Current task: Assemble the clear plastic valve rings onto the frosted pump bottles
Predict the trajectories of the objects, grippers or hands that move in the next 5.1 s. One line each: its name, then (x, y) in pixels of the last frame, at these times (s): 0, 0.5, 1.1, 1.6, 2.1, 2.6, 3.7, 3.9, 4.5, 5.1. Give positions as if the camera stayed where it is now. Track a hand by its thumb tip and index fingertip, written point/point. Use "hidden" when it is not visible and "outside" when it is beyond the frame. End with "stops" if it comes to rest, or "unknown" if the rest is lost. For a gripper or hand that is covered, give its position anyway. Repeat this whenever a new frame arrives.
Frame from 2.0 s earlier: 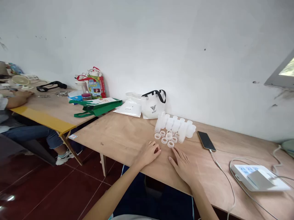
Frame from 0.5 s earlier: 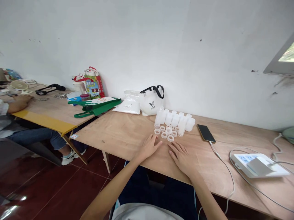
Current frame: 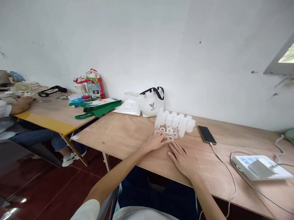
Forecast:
clear dome cap: hidden hidden hidden hidden (157, 139) (157, 150) stops
clear dome cap: hidden hidden hidden hidden hidden (158, 141) (194, 150) stops
translucent screw ring: (170, 139) (170, 139) (170, 139) (170, 139) (170, 139) (170, 139) (170, 139) (170, 139) (171, 153) (170, 154)
translucent screw ring: (165, 135) (165, 135) (165, 135) (165, 135) (165, 135) (165, 135) hidden hidden (171, 146) (169, 146)
left hand: (169, 141)/(168, 137) (162, 117)/(158, 108) (160, 116)/(158, 107) (161, 112)/(158, 104) (160, 143)/(159, 135) (157, 156)/(158, 148) (159, 135)/(161, 136) (158, 133)/(161, 136) (163, 131)/(165, 132) (170, 153)/(168, 139)

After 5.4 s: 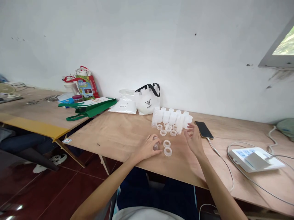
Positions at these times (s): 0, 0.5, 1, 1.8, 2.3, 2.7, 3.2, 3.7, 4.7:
clear dome cap: (157, 147) hidden hidden (191, 154) stops
left hand: (162, 151)/(161, 146) (175, 143)/(175, 145) (209, 160)/(200, 143) (184, 125)/(179, 114) (182, 124)/(181, 115) (182, 123)/(183, 116) (183, 124)/(185, 118) (183, 120)/(184, 116) (160, 144)/(161, 140)
right hand: (185, 130)/(187, 124) (192, 136)/(192, 133) (215, 135)/(218, 131) (206, 134)/(207, 132) (204, 135)/(203, 133) (203, 135)/(201, 134) (198, 136)/(196, 135) (194, 132)/(195, 128) (198, 135)/(197, 132)

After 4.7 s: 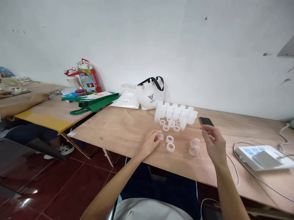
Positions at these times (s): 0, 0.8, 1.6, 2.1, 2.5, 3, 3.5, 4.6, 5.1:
clear silicone nipple: (160, 136) (160, 147) stops
frosted plastic bottle: (192, 117) (192, 117) (192, 117) (204, 115) (201, 136) (184, 144) (184, 145) (189, 140) (189, 141)
frosted plastic bottle: (190, 111) (190, 111) (189, 110) (201, 108) (193, 128) (182, 136) (182, 135) (174, 129) (177, 126)
left hand: (162, 139)/(164, 135) (163, 153)/(162, 146) (157, 137)/(158, 139) (158, 137)/(159, 139) (156, 136)/(158, 137) (156, 136)/(157, 138) (154, 135)/(155, 133) (177, 127)/(172, 123) (179, 128)/(179, 118)
right hand: (203, 131)/(202, 128) (206, 131)/(206, 128) (196, 112)/(193, 109) (206, 107)/(207, 109) (207, 122)/(204, 120) (188, 138)/(186, 134) (191, 143)/(190, 147) (188, 140)/(188, 134) (182, 144)/(188, 130)

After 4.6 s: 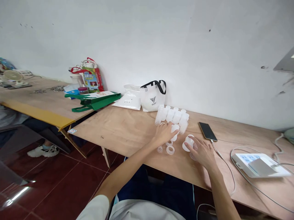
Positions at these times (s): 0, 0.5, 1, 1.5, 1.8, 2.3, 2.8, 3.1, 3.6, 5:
translucent screw ring: (170, 150) (170, 150) (170, 150) (170, 150) (170, 150) (170, 150) (170, 150) (170, 150) (168, 143) (165, 144)
translucent screw ring: (169, 142) (169, 142) (169, 142) (169, 142) (169, 142) (169, 142) (169, 142) (169, 142) (165, 137) (164, 135)
frosted plastic bottle: (175, 132) (177, 129) (182, 135) stops
left hand: (177, 131)/(173, 127) (179, 131)/(179, 122) (182, 139)/(187, 128) (155, 133)/(156, 136) (155, 137)/(156, 139) (158, 148)/(157, 145) (163, 154)/(169, 152) (169, 155)/(170, 153) (167, 146)/(169, 146) (163, 142)/(165, 139)
right hand: (188, 144)/(187, 138) (182, 147)/(188, 134) (185, 154)/(185, 148) (205, 152)/(200, 145) (205, 153)/(202, 144) (181, 164)/(173, 161) (174, 153)/(169, 154) (174, 152)/(169, 152) (204, 148)/(205, 147) unknown

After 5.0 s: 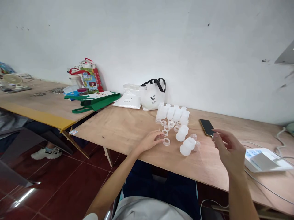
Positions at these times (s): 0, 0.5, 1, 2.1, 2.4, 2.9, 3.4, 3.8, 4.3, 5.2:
translucent screw ring: (166, 142) (166, 142) (166, 142) (166, 142) (167, 140) (160, 129) (164, 139) (167, 143) (165, 146) (162, 142)
clear silicone nipple: hidden (158, 142) (158, 142) hidden hidden (156, 139) (158, 147) (154, 141) (153, 140) (155, 133)
left hand: (164, 139)/(166, 137) (171, 128)/(169, 129) (174, 121)/(173, 123) (163, 144)/(166, 137) (165, 143)/(168, 142) (163, 134)/(161, 135) (166, 145)/(165, 147) (159, 140)/(161, 139) (155, 140)/(158, 137) (156, 133)/(155, 133)

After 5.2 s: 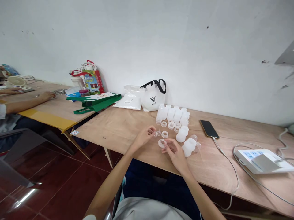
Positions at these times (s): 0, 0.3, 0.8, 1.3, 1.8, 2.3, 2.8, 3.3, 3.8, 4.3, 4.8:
clear silicone nipple: (155, 134) (162, 139) (161, 140) (163, 141) (163, 142) (166, 142) (165, 142) (165, 144) (165, 144) (166, 142) (163, 144)
left hand: (156, 133)/(156, 134) (164, 139)/(162, 138) (164, 141)/(162, 139) (165, 142)/(163, 140) (167, 138)/(166, 140) (168, 139)/(168, 139) (167, 139)/(167, 140) (166, 140)/(167, 141) (166, 142)/(167, 143) (167, 140)/(169, 140) (164, 139)/(165, 144)
right hand: (165, 144)/(164, 142) (167, 142)/(166, 138) (167, 144)/(167, 138) (165, 145)/(164, 138) (165, 144)/(165, 137) (167, 143)/(167, 139) (167, 142)/(167, 141) (165, 143)/(167, 144) (165, 144)/(168, 146) (167, 142)/(169, 144) (163, 144)/(165, 151)

